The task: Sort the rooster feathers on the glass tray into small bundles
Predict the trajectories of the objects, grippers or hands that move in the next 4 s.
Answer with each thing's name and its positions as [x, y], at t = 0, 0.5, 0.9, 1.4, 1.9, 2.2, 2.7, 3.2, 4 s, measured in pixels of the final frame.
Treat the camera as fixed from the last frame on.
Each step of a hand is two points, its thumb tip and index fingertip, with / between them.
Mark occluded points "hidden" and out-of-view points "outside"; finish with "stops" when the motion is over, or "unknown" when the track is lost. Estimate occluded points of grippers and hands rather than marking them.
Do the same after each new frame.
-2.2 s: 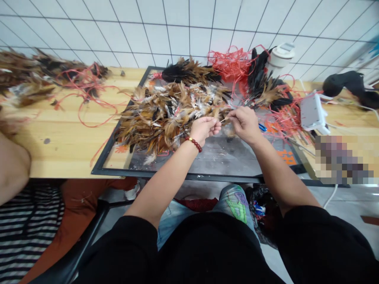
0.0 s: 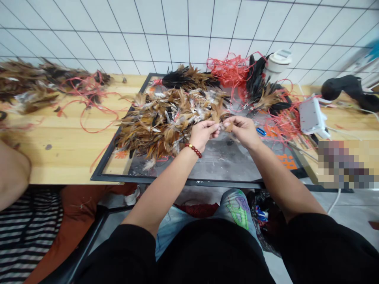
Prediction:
small bunch of brown feathers: [220, 118] [221, 121] [216, 114] [209, 113] [217, 118] [218, 120] [222, 119] [232, 122] [217, 108]
left hand: [221, 124]/[218, 125] [226, 131]/[223, 131] [219, 122]/[217, 125] [214, 122]/[213, 123] [222, 127]/[222, 129] [223, 130]/[222, 131] [224, 128]/[222, 129] [229, 129]/[229, 132] [220, 121]/[219, 123]
right hand: [223, 123]/[225, 125] [220, 128]/[224, 129] [231, 138]/[233, 137] [229, 118]/[232, 123] [224, 122]/[226, 125] [222, 123]/[225, 124] [225, 125]/[219, 129] [223, 125]/[223, 126] [232, 127]/[239, 129]

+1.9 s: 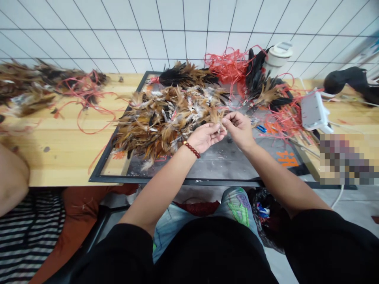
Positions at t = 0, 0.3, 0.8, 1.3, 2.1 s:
small bunch of brown feathers: [216, 117] [216, 118] [220, 118] [230, 120] [215, 106]
left hand: [220, 126]/[221, 127] [222, 128]/[220, 129] [223, 127]/[220, 127] [228, 128]/[227, 130] [219, 119]/[217, 122]
right hand: [222, 120]/[225, 123] [220, 122]/[224, 122] [224, 123]/[218, 127] [221, 123]/[222, 125] [232, 125]/[238, 127]

